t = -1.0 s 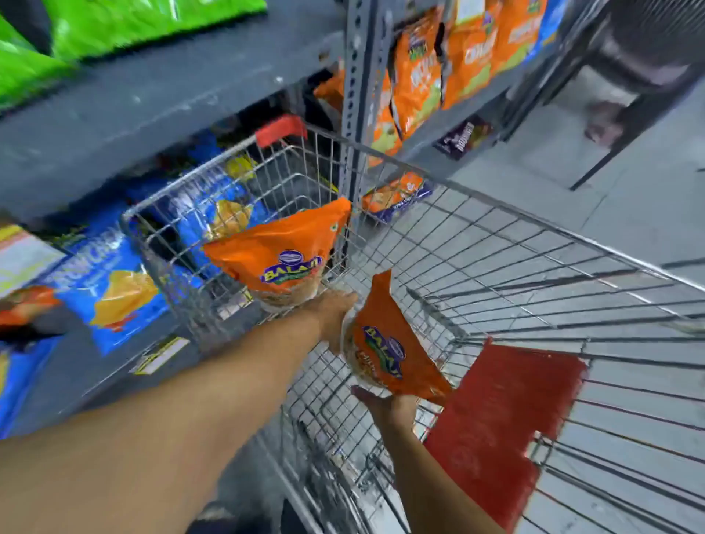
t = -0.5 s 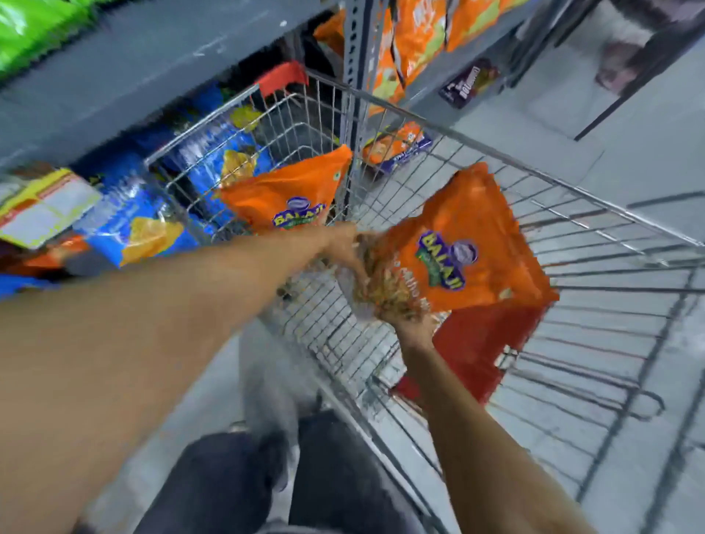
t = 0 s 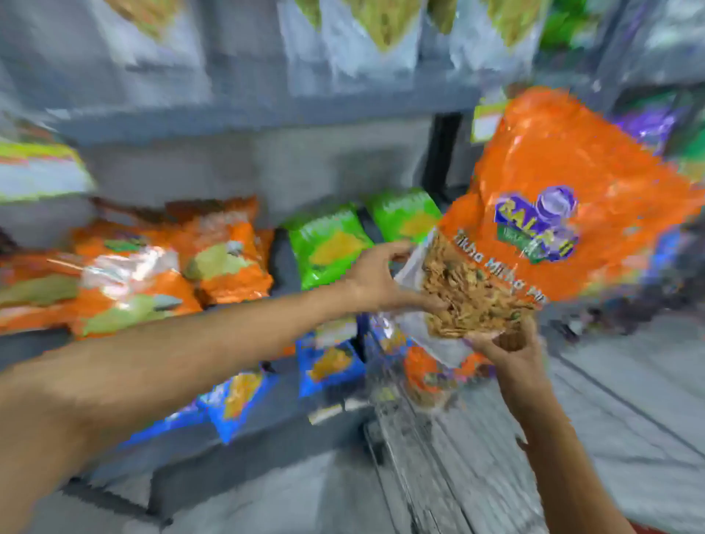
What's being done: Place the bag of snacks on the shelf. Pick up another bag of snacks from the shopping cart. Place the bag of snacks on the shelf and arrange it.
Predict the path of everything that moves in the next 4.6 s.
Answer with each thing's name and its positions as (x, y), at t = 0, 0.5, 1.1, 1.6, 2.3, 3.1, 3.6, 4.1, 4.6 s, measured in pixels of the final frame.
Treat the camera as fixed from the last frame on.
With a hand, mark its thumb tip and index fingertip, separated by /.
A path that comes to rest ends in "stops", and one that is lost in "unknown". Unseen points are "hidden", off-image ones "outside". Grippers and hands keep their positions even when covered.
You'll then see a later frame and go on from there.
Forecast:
orange Balaji Tikha Mitha Mix bag: (534, 229) outside outside outside stops
orange Balaji Tikha Mitha Mix bag: (434, 377) (434, 377) (434, 377) (434, 377) (435, 375) (444, 277) outside outside outside
left hand: (446, 302)/(419, 273) outside (155, 34)/outside (451, 348)/(432, 336) (419, 382)/(415, 385) (420, 346)/(394, 323) outside outside outside
right hand: (456, 345)/(476, 317) (239, 12)/outside outside/(273, 6) (450, 370)/(466, 367) (443, 406)/(442, 391) (447, 358)/(449, 329) outside outside outside

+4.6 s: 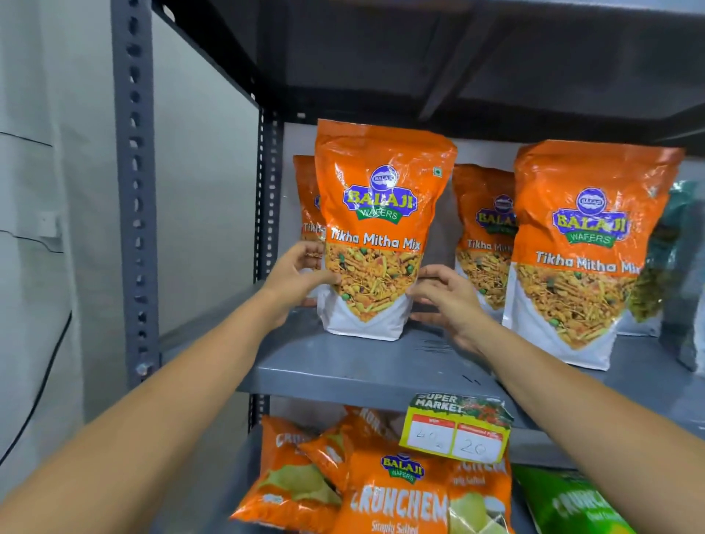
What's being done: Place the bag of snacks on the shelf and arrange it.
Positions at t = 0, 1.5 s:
orange Balaji Tikha Mitha Mix bag: (582, 251) (526, 245)
orange Balaji Tikha Mitha Mix bag: (376, 229) (352, 224)
left hand: (339, 277)/(329, 253) (531, 325)/(489, 296)
right hand: (407, 291)/(415, 278) (564, 324)/(561, 307)

